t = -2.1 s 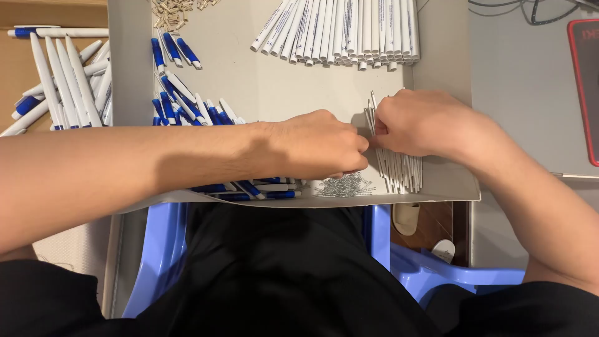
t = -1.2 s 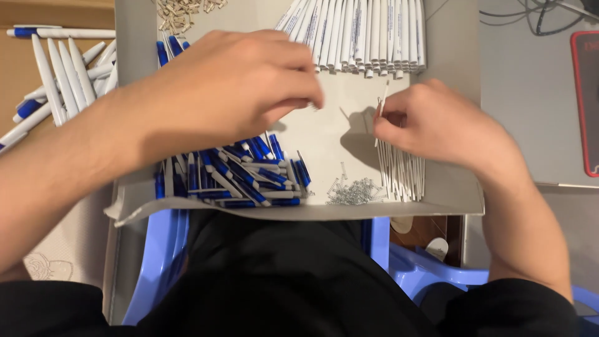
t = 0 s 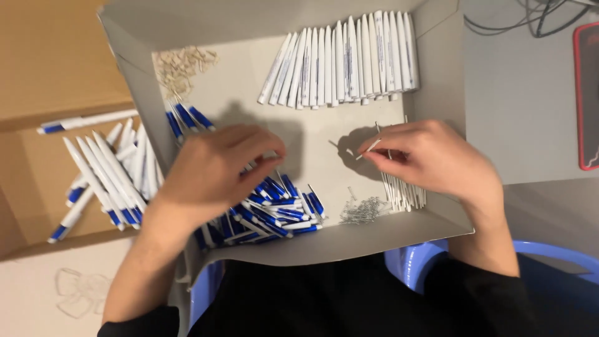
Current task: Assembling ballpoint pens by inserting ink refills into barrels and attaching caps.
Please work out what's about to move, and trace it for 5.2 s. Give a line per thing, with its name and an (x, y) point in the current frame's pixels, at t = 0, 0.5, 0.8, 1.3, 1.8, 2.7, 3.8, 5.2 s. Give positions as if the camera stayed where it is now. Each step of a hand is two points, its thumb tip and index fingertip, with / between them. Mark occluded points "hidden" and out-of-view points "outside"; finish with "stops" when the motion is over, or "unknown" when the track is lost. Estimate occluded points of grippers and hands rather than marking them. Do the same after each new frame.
thin white ink refill: (370, 148) (358, 143) (361, 160) (325, 140) (325, 145) (326, 173) (328, 167) (327, 159)
small metal spring: hidden hidden hidden (317, 137) (315, 141) (323, 176) (317, 167) (315, 156)
white pen barrel: (274, 69) (274, 69) (274, 69) (274, 69) (274, 69) (274, 69) hidden (248, 52)
left hand: (274, 153)/(277, 156) (283, 163)/(285, 159) (284, 168)/(288, 165) (305, 142)/(318, 131) (308, 148)/(318, 136) (320, 172)/(326, 173) (264, 95)/(263, 87) (268, 95)/(253, 84)
right hand: (367, 158)/(361, 155) (363, 158)/(367, 163) (364, 168)/(370, 173) (339, 150)/(329, 146) (338, 156)/(337, 152) (330, 170)/(334, 173) (340, 168)/(330, 173) (342, 164)/(335, 169)

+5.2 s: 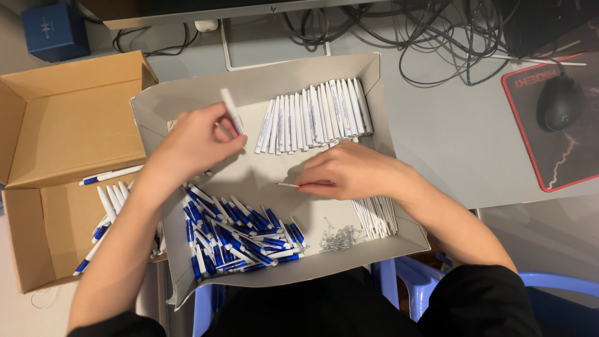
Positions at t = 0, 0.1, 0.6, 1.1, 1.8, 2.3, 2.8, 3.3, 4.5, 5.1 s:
thin white ink refill: (291, 185) (291, 179) (291, 167) (289, 170) (290, 177) (307, 178) (308, 183) hidden hidden hidden
small metal spring: (282, 183) (281, 177) (281, 162) (279, 169) hidden hidden hidden hidden hidden hidden
white pen barrel: (232, 111) (221, 122) (219, 171) (216, 172) (237, 194) (243, 192) (263, 185) (269, 191) (292, 198) (293, 194)
left hand: (245, 140)/(235, 133) (242, 148)/(240, 136) (241, 188)/(253, 175) (237, 183)/(253, 167) (249, 207)/(273, 185) (257, 201)/(270, 186) (254, 192)/(268, 179) (268, 203)/(275, 188) (189, 147)/(191, 142) (189, 145)/(198, 149)
right hand: (303, 189)/(298, 194) (305, 184)/(299, 189) (306, 174)/(300, 178) (304, 174)/(302, 179) (295, 176)/(296, 180) (294, 186)/(284, 179) (293, 187)/(283, 185) (290, 191)/(275, 190) (289, 205)/(295, 201) (287, 203)/(299, 198)

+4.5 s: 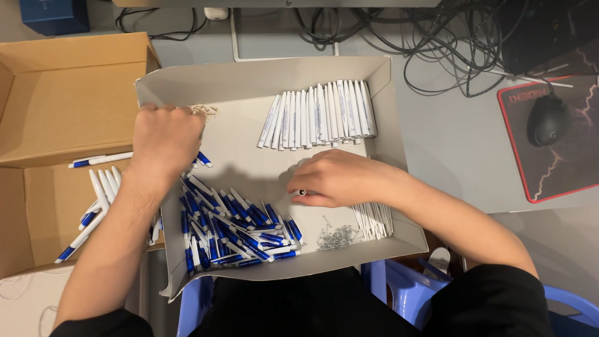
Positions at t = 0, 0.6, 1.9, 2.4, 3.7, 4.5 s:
white pen barrel: (301, 193) (302, 190) (299, 195) (296, 196) (285, 187) (279, 183)
left hand: (189, 137)/(191, 132) (191, 135)/(199, 139) (278, 192)/(293, 186) (289, 195)/(298, 196) (278, 187)/(286, 178) (269, 183)/(276, 171)
right hand: (293, 201)/(298, 198) (292, 199)/(304, 195) (292, 204)/(304, 198) (290, 205)/(307, 198) (299, 209)/(307, 193) (296, 220)/(309, 213)

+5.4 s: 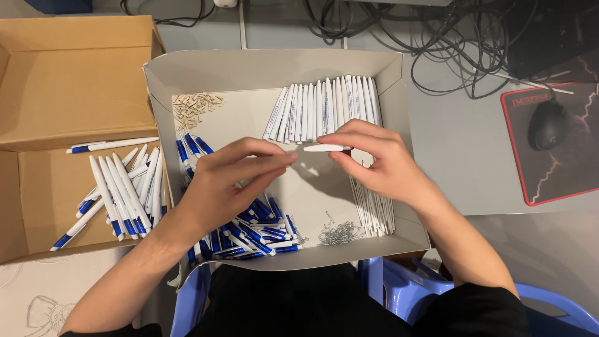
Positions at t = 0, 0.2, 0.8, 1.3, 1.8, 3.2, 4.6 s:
white pen barrel: (291, 161) (290, 167) (289, 170) (284, 174) (277, 178) (292, 184) (289, 183)
blue pen cap with white clip: (328, 148) (322, 158) (318, 164) (313, 170) (313, 172) (317, 181) (315, 183)
left hand: (280, 169)/(293, 165) (282, 171)/(293, 166) (286, 176)/(293, 167) (286, 182)/(284, 177) (292, 183)/(291, 171) (294, 190)/(304, 174) (291, 183)/(299, 180)
right hand: (329, 153)/(317, 143) (327, 161)/(315, 151) (322, 167)/(311, 159) (317, 174)/(305, 167) (316, 180)/(301, 167) (317, 183)/(323, 190) (317, 190)/(314, 180)

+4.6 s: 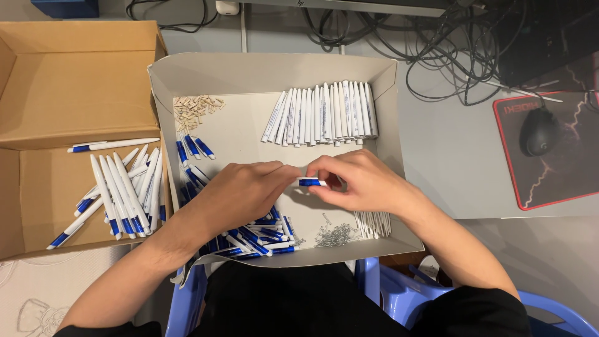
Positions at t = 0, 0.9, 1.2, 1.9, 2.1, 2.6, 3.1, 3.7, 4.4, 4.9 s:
white pen barrel: (285, 182) (287, 182) (288, 186) (290, 187) (290, 186) (291, 187) (293, 183) (291, 187) (276, 167) (70, 168)
blue pen cap with white clip: (312, 182) (314, 181) (311, 185) (312, 186) (318, 185) (317, 183) (315, 182) (315, 185) (306, 161) (20, 212)
left hand: (288, 182)/(296, 178) (292, 191)/(299, 178) (292, 191)/(298, 181) (294, 194)/(301, 182) (294, 190)/(300, 182) (296, 195)/(302, 181) (293, 186)/(301, 178) (292, 190)/(299, 183) (287, 173)/(291, 161) (83, 171)/(76, 157)
right hand: (313, 188)/(311, 179) (314, 185)/(313, 182) (317, 181)/(322, 191) (315, 182)/(327, 192) (310, 192)/(311, 186) (313, 186)/(314, 187) (313, 189)/(312, 188) (310, 192)/(313, 190) (314, 177)/(322, 176) (316, 173)/(316, 180)

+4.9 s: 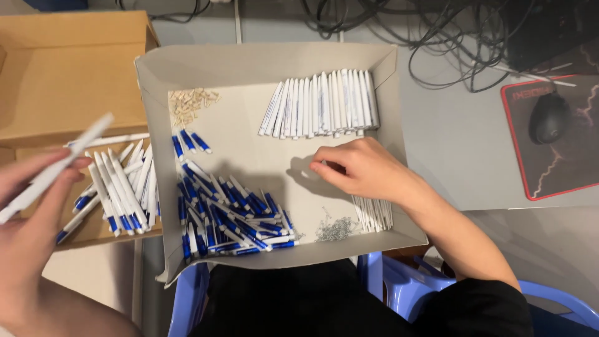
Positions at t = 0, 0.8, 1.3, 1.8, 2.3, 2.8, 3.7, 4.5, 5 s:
white pen barrel: (61, 165) (135, 162) stops
blue pen cap with white clip: (9, 212) (144, 205) (141, 203) (141, 203) (141, 203) (141, 203) (141, 203) (141, 203) hidden
thin white ink refill: hidden hidden hidden hidden (349, 167) (339, 161) (306, 160) (304, 164) (306, 171)
small metal spring: hidden hidden hidden hidden hidden hidden (286, 156) (294, 164) (302, 172)
left hand: (75, 168)/(67, 153) (121, 190)/(142, 171) (159, 145)/(157, 148) (289, 197)/(291, 200) (323, 197)/(323, 205) (300, 182)/(305, 183) (282, 158)/(288, 157) (290, 168)/(295, 159) (275, 136)/(273, 130)
right hand: (315, 166)/(315, 173) (325, 171)/(323, 173) (350, 170)/(361, 177) (352, 179)/(363, 182) (349, 178)/(365, 182) (342, 168)/(346, 173) (312, 164)/(304, 164) (311, 167)/(300, 165) (310, 172)/(308, 174)

